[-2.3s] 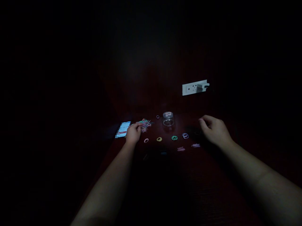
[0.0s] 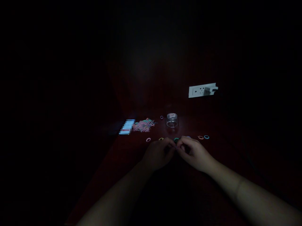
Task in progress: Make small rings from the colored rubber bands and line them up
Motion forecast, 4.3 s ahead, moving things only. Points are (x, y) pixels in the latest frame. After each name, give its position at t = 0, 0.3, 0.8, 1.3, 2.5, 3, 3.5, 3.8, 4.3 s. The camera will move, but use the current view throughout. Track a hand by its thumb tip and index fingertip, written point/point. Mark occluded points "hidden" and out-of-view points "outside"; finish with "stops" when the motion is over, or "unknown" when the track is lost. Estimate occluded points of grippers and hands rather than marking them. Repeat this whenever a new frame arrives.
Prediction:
purple rubber band: (176, 148) (178, 147) (168, 141) (169, 141) (178, 149) (177, 150) (176, 149) (176, 148) (175, 146)
left hand: (174, 149)/(175, 147) (174, 148)/(176, 147) (166, 142)/(168, 141) (167, 142)/(169, 141) (175, 151)/(179, 149) (174, 150)/(175, 149) (174, 151)/(177, 148) (173, 150)/(175, 148) (172, 147)/(173, 147)
right hand: (178, 148)/(179, 151) (182, 144)/(182, 146) (207, 137)/(206, 135) (209, 132)/(209, 131) (176, 150)/(181, 152) (177, 150)/(179, 152) (177, 147)/(178, 149) (177, 147)/(178, 149) (177, 149)/(176, 146)

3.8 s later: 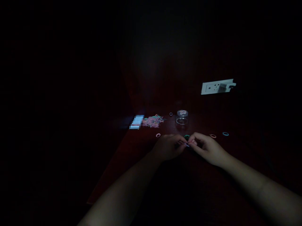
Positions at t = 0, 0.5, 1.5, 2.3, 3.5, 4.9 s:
purple rubber band: (187, 144) (187, 143) (187, 143) (187, 143) (200, 127) (199, 135)
right hand: (188, 144)/(189, 146) (189, 146)/(188, 142) (189, 144)/(188, 147) (190, 142)/(189, 139) (203, 129)/(202, 130) (201, 135)/(200, 137)

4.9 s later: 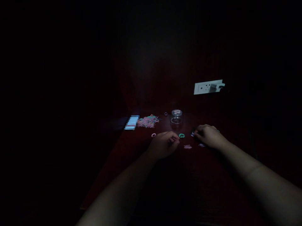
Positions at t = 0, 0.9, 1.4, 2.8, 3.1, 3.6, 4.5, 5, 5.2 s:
left hand: (178, 142)/(179, 140) (178, 142)/(179, 140) (178, 141)/(179, 141) (145, 130)/(147, 127) (146, 132)/(148, 128) (146, 131)/(148, 126) (146, 129)/(147, 125) stops

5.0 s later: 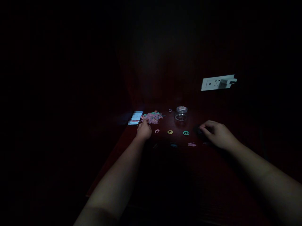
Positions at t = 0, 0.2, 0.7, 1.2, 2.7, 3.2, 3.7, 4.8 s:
teal rubber band: hidden hidden hidden (147, 120) (185, 141) (185, 140) (185, 140) (184, 142)
left hand: (149, 126)/(148, 119) (150, 127)/(149, 121) (151, 127)/(151, 123) (151, 122)/(151, 122) (182, 141)/(181, 138) stops
right hand: (201, 128)/(200, 130) (200, 128)/(199, 131) (200, 127)/(200, 131) (200, 128)/(199, 131) (187, 141)/(189, 143) (188, 140)/(189, 142) (189, 140)/(189, 141) (187, 143)/(188, 142)

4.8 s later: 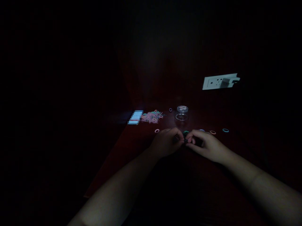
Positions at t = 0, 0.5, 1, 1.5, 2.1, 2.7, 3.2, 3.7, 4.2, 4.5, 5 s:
teal rubber band: (184, 143) (186, 140) (186, 140) (186, 140) (174, 141) (173, 143) stops
left hand: (182, 141)/(181, 139) (182, 142)/(182, 140) (183, 142)/(182, 140) (183, 142)/(182, 140) (171, 139)/(173, 138) (169, 142)/(174, 141) (174, 145)/(175, 145) (174, 145)/(175, 145) (171, 138)/(173, 138) (151, 124)/(153, 123) (151, 126)/(154, 121)
right hand: (188, 144)/(188, 143) (189, 140)/(190, 143) (190, 140)/(191, 143) (190, 140)/(191, 143) (190, 140)/(191, 142) (190, 139)/(191, 142) (193, 135)/(193, 139) (210, 120)/(206, 122) (212, 120)/(209, 121) (213, 120)/(208, 120) (209, 123)/(205, 123)

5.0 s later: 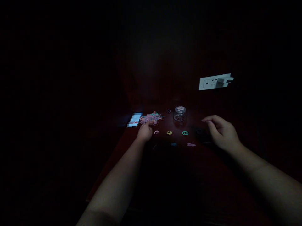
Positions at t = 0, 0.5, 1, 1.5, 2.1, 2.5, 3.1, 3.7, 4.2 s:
dark thin rubber band: hidden hidden hidden hidden (182, 134) (185, 138) (185, 136) (188, 140) (189, 139)
left hand: (151, 128)/(154, 122) (151, 130)/(156, 125) (151, 129)/(153, 128) (154, 130)/(155, 128) (177, 134)/(179, 133) (182, 137)/(182, 136) (180, 137)/(183, 135) (185, 142)/(186, 135) (184, 140)/(185, 138)
right hand: (207, 122)/(203, 123) (207, 122)/(203, 123) (206, 122)/(202, 124) (206, 122)/(202, 123) (189, 138)/(186, 134) (186, 141)/(187, 139) (189, 137)/(188, 138) (190, 140)/(190, 142) (191, 138)/(193, 141)

